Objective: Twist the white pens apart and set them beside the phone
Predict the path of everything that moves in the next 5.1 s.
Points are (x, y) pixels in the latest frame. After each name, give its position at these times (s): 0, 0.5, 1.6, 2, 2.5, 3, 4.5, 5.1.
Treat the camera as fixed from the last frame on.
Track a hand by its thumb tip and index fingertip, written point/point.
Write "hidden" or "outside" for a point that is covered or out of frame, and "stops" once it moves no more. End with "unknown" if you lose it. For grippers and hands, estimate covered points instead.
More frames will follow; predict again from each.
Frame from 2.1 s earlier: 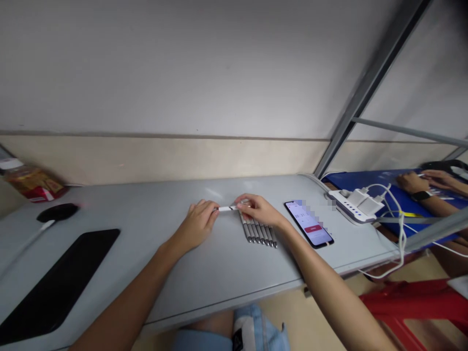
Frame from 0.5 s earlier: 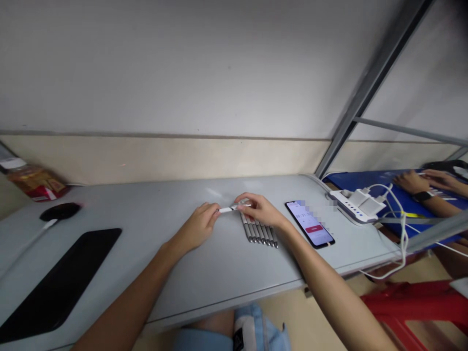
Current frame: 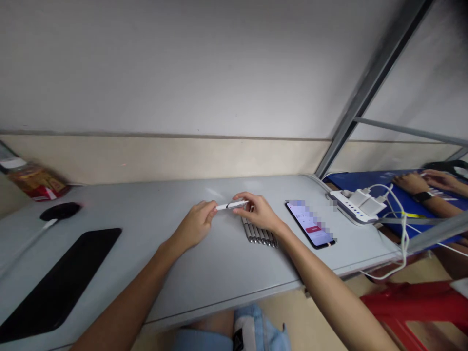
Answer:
white pen with grey grip: (227, 206) (230, 204) (264, 202) (263, 201) (241, 210) (239, 219) (240, 220) hidden
bunch of white pens: (258, 232) (258, 232) (258, 232) (258, 232) (258, 232) (258, 232) (258, 232) (248, 222)
left hand: (217, 210)/(215, 219) (216, 212)/(220, 217) (220, 217)/(220, 221) stops
right hand: (235, 209)/(233, 207) (237, 200)/(239, 210) (264, 180)/(263, 175) (263, 181)/(262, 176) (236, 200)/(234, 195) (231, 207)/(234, 203) (238, 210)/(250, 198) (236, 223)/(235, 206)

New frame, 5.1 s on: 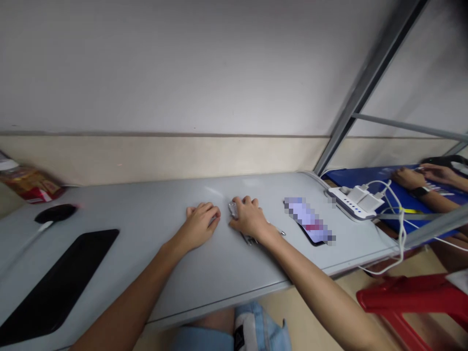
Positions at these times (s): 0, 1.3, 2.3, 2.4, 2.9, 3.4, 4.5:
bunch of white pens: (245, 221) (230, 206) (227, 210) stops
left hand: (219, 217)/(219, 220) (240, 225)/(241, 211) (239, 226)/(242, 212) (239, 226)/(243, 214) (239, 225)/(244, 215) unknown
right hand: (235, 221)/(234, 205) (219, 214)/(221, 189) (213, 223)/(222, 188) (214, 223)/(222, 188) (216, 219)/(226, 186) (210, 223)/(221, 192) (214, 226)/(227, 183)

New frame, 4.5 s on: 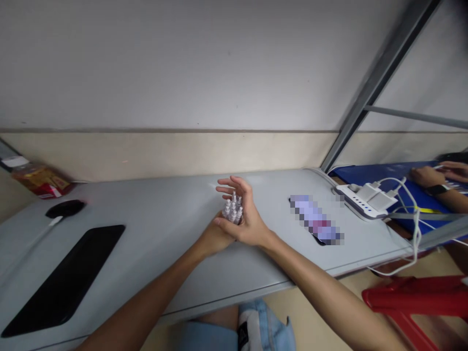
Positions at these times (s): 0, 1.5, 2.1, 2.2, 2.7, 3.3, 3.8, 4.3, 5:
bunch of white pens: (233, 211) (233, 212) (234, 210) (234, 209) (234, 209) (235, 208) (235, 206) (234, 212) (223, 225)
left hand: (244, 221)/(250, 212) (248, 224)/(251, 209) (244, 225)/(245, 208) (244, 226)/(246, 210) (246, 228)/(249, 208) (243, 225)/(248, 213) (240, 221)/(245, 213) (242, 226)/(243, 218) (235, 216)/(232, 220)
right hand: (217, 223)/(231, 180) (218, 225)/(227, 186) (216, 225)/(227, 186) (216, 225)/(228, 186) (216, 226)/(226, 188) (217, 224)/(232, 181) (218, 220)/(234, 178) (225, 204)/(233, 203) (224, 203)/(228, 206)

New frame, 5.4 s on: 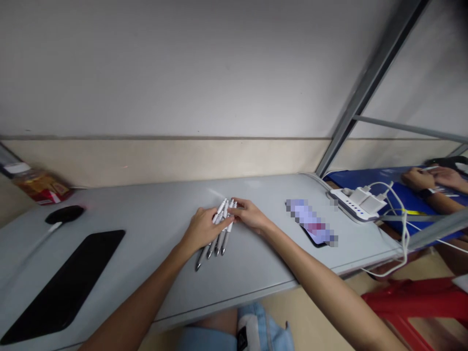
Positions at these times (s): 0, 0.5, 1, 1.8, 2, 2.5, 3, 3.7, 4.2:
left hand: (231, 217)/(224, 221) (222, 214)/(215, 221) (220, 220)/(215, 218) (225, 219)/(227, 211) (227, 220)/(227, 211) (222, 219)/(226, 211) (225, 219)/(227, 207) (221, 220)/(225, 208) (227, 224)/(225, 207)

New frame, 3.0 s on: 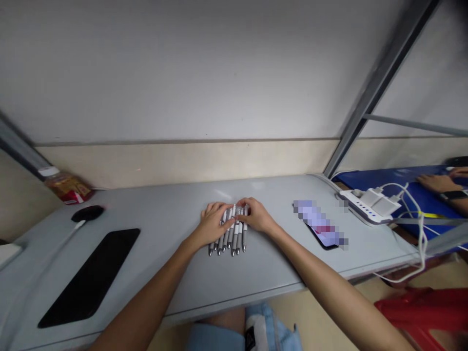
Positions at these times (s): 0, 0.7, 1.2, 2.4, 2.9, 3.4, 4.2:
bunch of white pens: (228, 231) (226, 232) (222, 234) (220, 234) stops
white pen with grey grip: hidden (243, 230) (242, 229) (247, 224) (247, 205) (247, 201) (248, 204)
left hand: (233, 219)/(235, 208) (229, 221)/(233, 209) (235, 224)/(233, 208) (230, 226)/(238, 213) (225, 225)/(231, 213) (229, 222)/(231, 211) (230, 229)/(235, 220)
right hand: (238, 217)/(237, 207) (237, 217)/(237, 208) (239, 214)/(236, 205) (257, 221)/(246, 221) (257, 207)/(253, 207) (255, 205)/(250, 207) (253, 209)/(252, 213)

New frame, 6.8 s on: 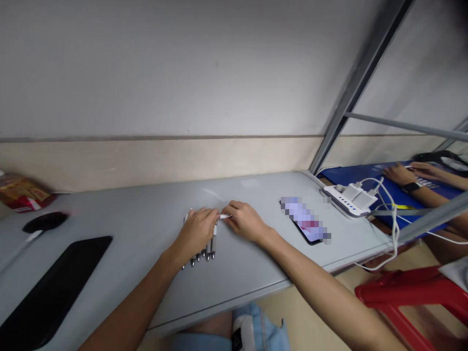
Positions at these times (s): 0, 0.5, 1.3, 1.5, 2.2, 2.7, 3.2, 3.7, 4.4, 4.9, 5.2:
white pen with grey grip: (221, 216) (226, 211) (225, 207) (222, 210) (220, 213) (220, 210) (220, 210) (220, 213) (223, 216) (253, 201) (253, 202)
left hand: (218, 218)/(217, 225) (221, 217)/(227, 212) (215, 213)/(220, 212) (217, 215)/(220, 215) (217, 216)/(220, 219) (212, 209)/(212, 218) (213, 211)/(212, 217) (217, 216)/(216, 215) (214, 218)/(217, 222) (217, 221)/(217, 213) (217, 225)/(218, 218)
right hand: (227, 218)/(224, 216) (236, 210)/(229, 210) (233, 209)/(227, 207) (228, 213)/(223, 212) (224, 216)/(224, 216) (227, 213)/(228, 215) (227, 213)/(228, 215) (225, 216)/(225, 218) (225, 217)/(226, 222) (252, 185)/(251, 180) (252, 184)/(251, 178)

